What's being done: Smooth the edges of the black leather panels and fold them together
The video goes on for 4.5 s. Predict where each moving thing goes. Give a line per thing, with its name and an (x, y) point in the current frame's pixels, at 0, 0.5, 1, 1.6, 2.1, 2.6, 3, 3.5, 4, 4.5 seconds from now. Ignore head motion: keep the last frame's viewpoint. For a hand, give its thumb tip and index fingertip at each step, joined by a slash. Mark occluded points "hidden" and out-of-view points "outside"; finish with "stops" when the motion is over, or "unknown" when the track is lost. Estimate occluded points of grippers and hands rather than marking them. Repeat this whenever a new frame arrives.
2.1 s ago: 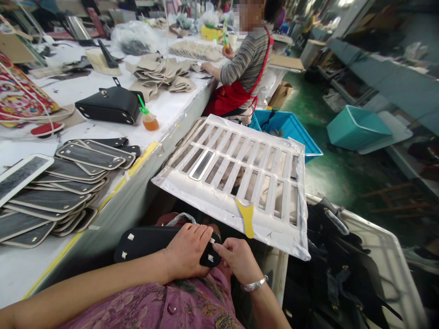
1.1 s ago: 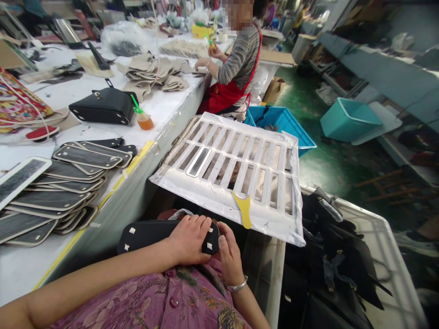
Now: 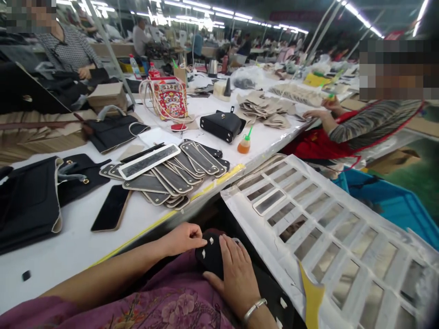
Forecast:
black leather handbag with metal studs: (247, 283) (239, 273) (239, 273) (238, 273) (236, 273) (233, 270) (237, 268) (238, 264) (235, 266) (230, 268)
left hand: (208, 242)/(200, 245) (203, 244)/(196, 244) (204, 247)/(196, 240) (201, 254)/(197, 241) (200, 254)/(196, 242) (198, 251)/(195, 240) (203, 245)/(201, 236) (206, 241)/(211, 229) (204, 243)/(210, 230) (203, 246)/(211, 233)
right hand: (208, 274)/(222, 240) (208, 268)/(217, 237) (208, 268)/(213, 240) (209, 270)/(206, 250) (200, 265)/(215, 235) (199, 257)/(212, 233) (200, 257)/(213, 231) (203, 251)/(211, 232) (205, 255)/(212, 234) (224, 260)/(228, 246)

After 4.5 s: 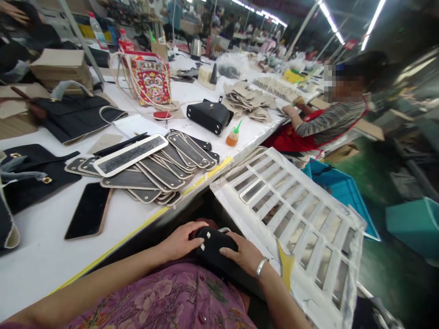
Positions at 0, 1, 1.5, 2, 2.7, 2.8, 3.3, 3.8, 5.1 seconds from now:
black leather handbag with metal studs: (228, 257) (240, 268) (237, 265) (238, 265) (240, 268) (240, 266) (237, 266) (241, 268) (235, 262)
left hand: (201, 240)/(207, 227) (233, 283)/(243, 251) (253, 295)/(260, 266) (264, 300)/(272, 272) (268, 304)/(278, 274) (269, 304)/(278, 275) (269, 305)/(273, 276) (236, 291)/(252, 257) (233, 255)/(233, 241)
right hand: (223, 250)/(223, 236) (269, 282)/(271, 264) (269, 276)/(271, 265) (283, 289)/(282, 274) (286, 283)/(278, 274) (286, 283)/(277, 273) (279, 287)/(274, 273) (271, 285)/(276, 262) (251, 260)/(250, 259)

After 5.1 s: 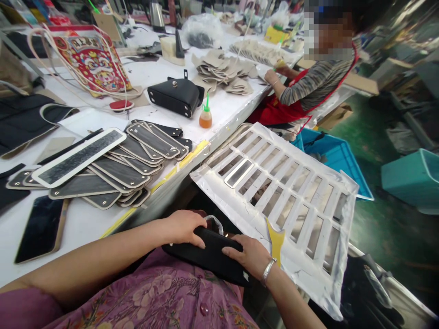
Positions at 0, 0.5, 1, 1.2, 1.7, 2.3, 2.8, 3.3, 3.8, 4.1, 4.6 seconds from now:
black leather handbag with metal studs: (208, 253) (203, 252) (200, 250) (204, 258) (205, 260) (201, 260) (199, 264) (196, 259) (203, 253) (203, 248) (192, 251)
left hand: (203, 246)/(206, 231) (177, 237)/(188, 221) (174, 230)/(182, 221) (173, 235)/(182, 223) (164, 254)/(176, 224) (163, 253)/(175, 223) (148, 265)/(167, 223) (154, 235)/(170, 221) (169, 235)/(176, 221) (169, 230)/(177, 219) (169, 227)/(177, 216)
right hand: (224, 248)/(228, 245) (192, 234)/(197, 231) (178, 224)/(188, 229) (184, 238)/(193, 224) (186, 256)/(198, 226) (173, 246)/(182, 219) (164, 256)/(175, 221) (158, 250)/(172, 220) (161, 251)/(176, 222) (176, 241)/(184, 220) (210, 232)/(205, 224)

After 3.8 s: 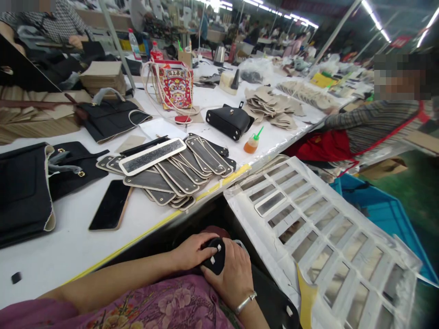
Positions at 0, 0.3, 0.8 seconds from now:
black leather handbag with metal studs: (250, 284) (249, 278) (238, 278)
right hand: (205, 266)/(221, 240) (219, 260)/(226, 240) (262, 264)/(252, 253)

